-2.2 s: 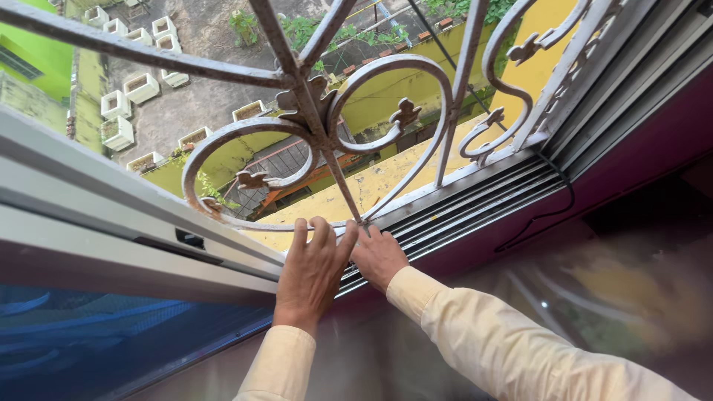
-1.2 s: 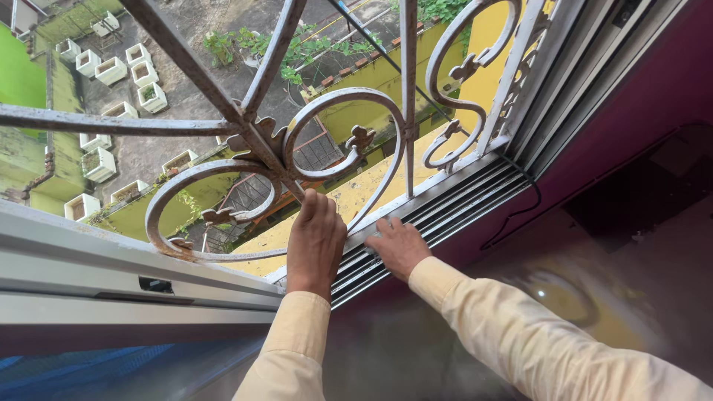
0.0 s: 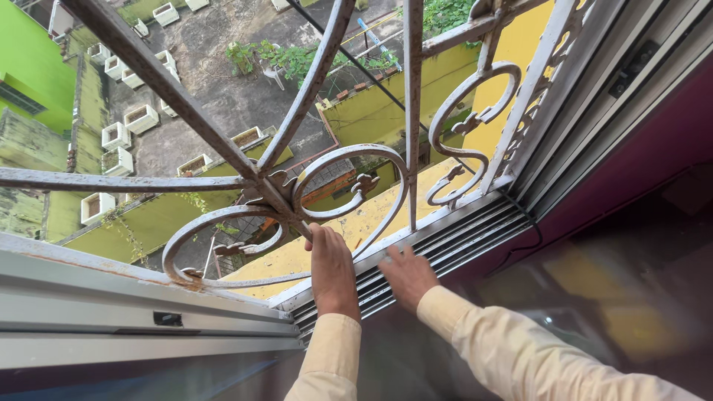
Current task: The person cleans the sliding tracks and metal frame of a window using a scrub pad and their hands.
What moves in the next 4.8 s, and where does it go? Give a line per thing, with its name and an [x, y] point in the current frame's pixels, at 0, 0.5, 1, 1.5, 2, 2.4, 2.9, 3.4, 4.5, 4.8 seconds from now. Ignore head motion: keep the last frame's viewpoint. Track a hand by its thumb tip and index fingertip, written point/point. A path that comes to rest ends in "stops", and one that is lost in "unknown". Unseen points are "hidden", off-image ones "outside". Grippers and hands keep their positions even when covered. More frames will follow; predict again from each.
grey scrub pad: [395, 260] [404, 257] [415, 251] [421, 248] [445, 234] [447, 228] [453, 221] hidden [502, 233] [511, 231]
left hand: [332, 255]/[317, 246] [328, 256]/[316, 244] [333, 256]/[320, 241] [335, 253]/[321, 242] [339, 255]/[322, 237] [432, 229]/[432, 219] [413, 182]/[403, 174] [415, 180]/[408, 176] [466, 170]/[489, 124] [468, 162]/[473, 132]
right hand: [398, 276]/[388, 271] [419, 263]/[402, 255] [427, 256]/[414, 247] [438, 259]/[420, 245] [457, 242]/[443, 229] [456, 249]/[448, 239] [466, 240]/[451, 227] [445, 252]/[433, 245] [503, 213]/[501, 198] [515, 208]/[521, 200]

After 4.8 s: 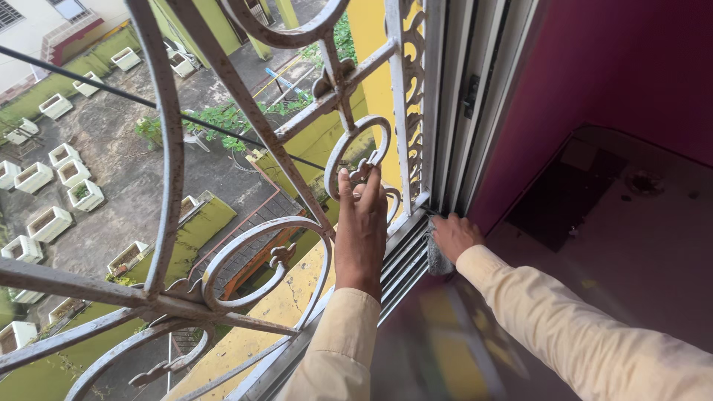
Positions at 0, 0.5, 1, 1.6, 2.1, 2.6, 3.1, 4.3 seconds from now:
grey scrub pad: [438, 255] [438, 252] [421, 234] [430, 246] [432, 249] [432, 252] [436, 251] [415, 259]
left hand: [369, 216]/[366, 189] [380, 222]/[374, 186] [383, 226]/[379, 178] [383, 229]/[376, 180] [384, 229]/[374, 181] [393, 226]/[374, 182] [387, 227]/[379, 181] [389, 233]/[382, 185]
right hand: [435, 234]/[438, 224] [433, 232]/[434, 223] [413, 229]/[414, 213] [417, 225]/[421, 213] [418, 224]/[422, 215] [419, 226]/[423, 216] [422, 226]/[424, 217] [407, 247]/[404, 232]

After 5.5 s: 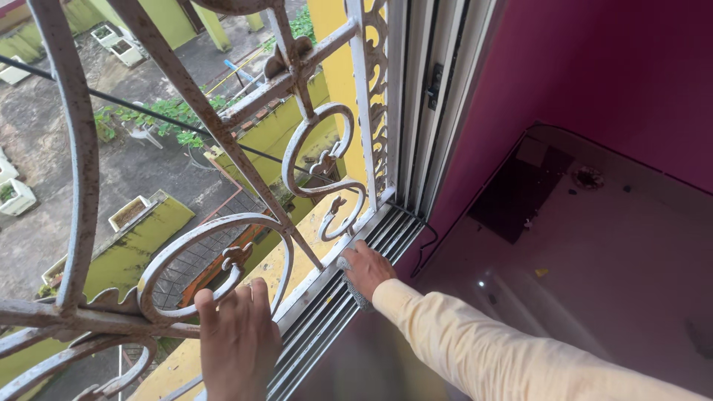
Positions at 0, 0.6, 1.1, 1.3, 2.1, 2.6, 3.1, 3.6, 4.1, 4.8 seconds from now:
grey scrub pad: [355, 286] [354, 288] [354, 289] [357, 293] [357, 293] [357, 296] [350, 293] [357, 288] [341, 297] [319, 332]
left hand: [258, 317]/[255, 286] [256, 316]/[254, 328] [261, 316]/[265, 323] [257, 317]/[260, 325] [259, 323]/[261, 331] [261, 322]/[259, 324] [261, 318]/[265, 326] [262, 314]/[266, 330] [270, 327]/[266, 316] [233, 345]/[226, 322]
right hand: [347, 272]/[346, 259] [345, 271]/[342, 256] [349, 277]/[344, 259] [347, 275]/[341, 258] [347, 273]/[345, 260] [344, 275]/[340, 259] [342, 279]/[338, 261] [353, 282]/[340, 262] [341, 286]/[328, 272] [311, 310]/[306, 307]

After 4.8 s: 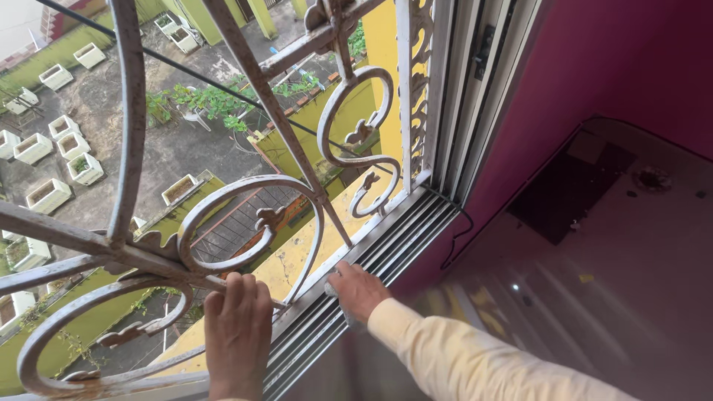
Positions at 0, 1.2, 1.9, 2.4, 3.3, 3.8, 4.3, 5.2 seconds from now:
grey scrub pad: [346, 309] [343, 312] [343, 317] [331, 304] [319, 303] [290, 315] [286, 319] [256, 354]
left hand: [262, 309]/[256, 287] [263, 305]/[264, 289] [264, 306]/[267, 284] [268, 306]/[267, 285] [199, 343]/[199, 344] [200, 335]/[196, 338] [202, 336]/[201, 339] [203, 340]/[198, 339]
right hand: [340, 286]/[335, 283] [342, 298]/[329, 281] [340, 303]/[327, 289] [339, 297]/[323, 287] [329, 300]/[312, 287] [302, 321]/[290, 312] [297, 329]/[289, 324] [273, 353]/[252, 349]

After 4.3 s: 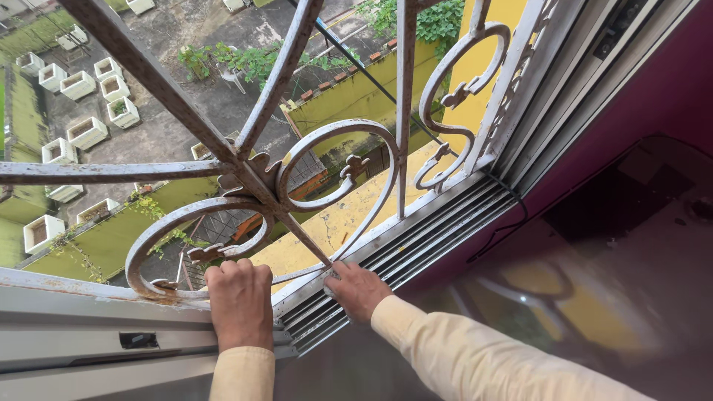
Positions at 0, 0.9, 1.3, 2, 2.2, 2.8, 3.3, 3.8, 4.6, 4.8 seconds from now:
grey scrub pad: [332, 283] [300, 313] [283, 321] [292, 318] [284, 331] [327, 318] [313, 331] [314, 331] [312, 330] [331, 316]
right hand: [342, 294]/[335, 289] [316, 314]/[297, 307] [298, 320]/[289, 319] [311, 318]/[296, 312] [299, 334]/[288, 330] [296, 350]/[293, 342] [305, 342]/[300, 336] [315, 343]/[309, 338] [316, 340]/[305, 336] [311, 343]/[302, 337]

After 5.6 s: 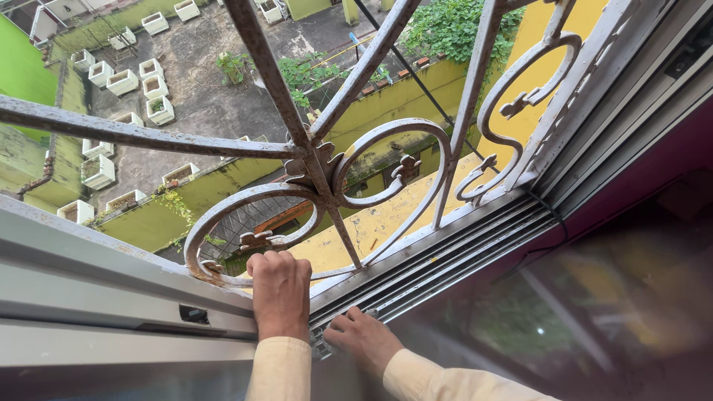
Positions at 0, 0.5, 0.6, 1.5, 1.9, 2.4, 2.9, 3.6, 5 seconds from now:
grey scrub pad: [359, 317] [365, 319] [366, 319] [368, 321] [370, 320] [376, 314] [363, 329] [387, 320] [389, 315]
left hand: [290, 277]/[285, 279] [294, 275]/[289, 280] [295, 276]/[291, 280] [295, 279]/[293, 283] [293, 277]/[291, 284] [298, 276]/[294, 283] [294, 274]/[290, 281] [296, 274]/[292, 282] [307, 274]/[304, 280]
right hand: [341, 349]/[336, 343] [343, 347]/[335, 341] [345, 346]/[337, 342] [343, 350]/[336, 345] [344, 351]/[338, 345] [349, 348]/[342, 337] [339, 368]/[328, 362] [359, 356]/[353, 352] [370, 351]/[357, 347]

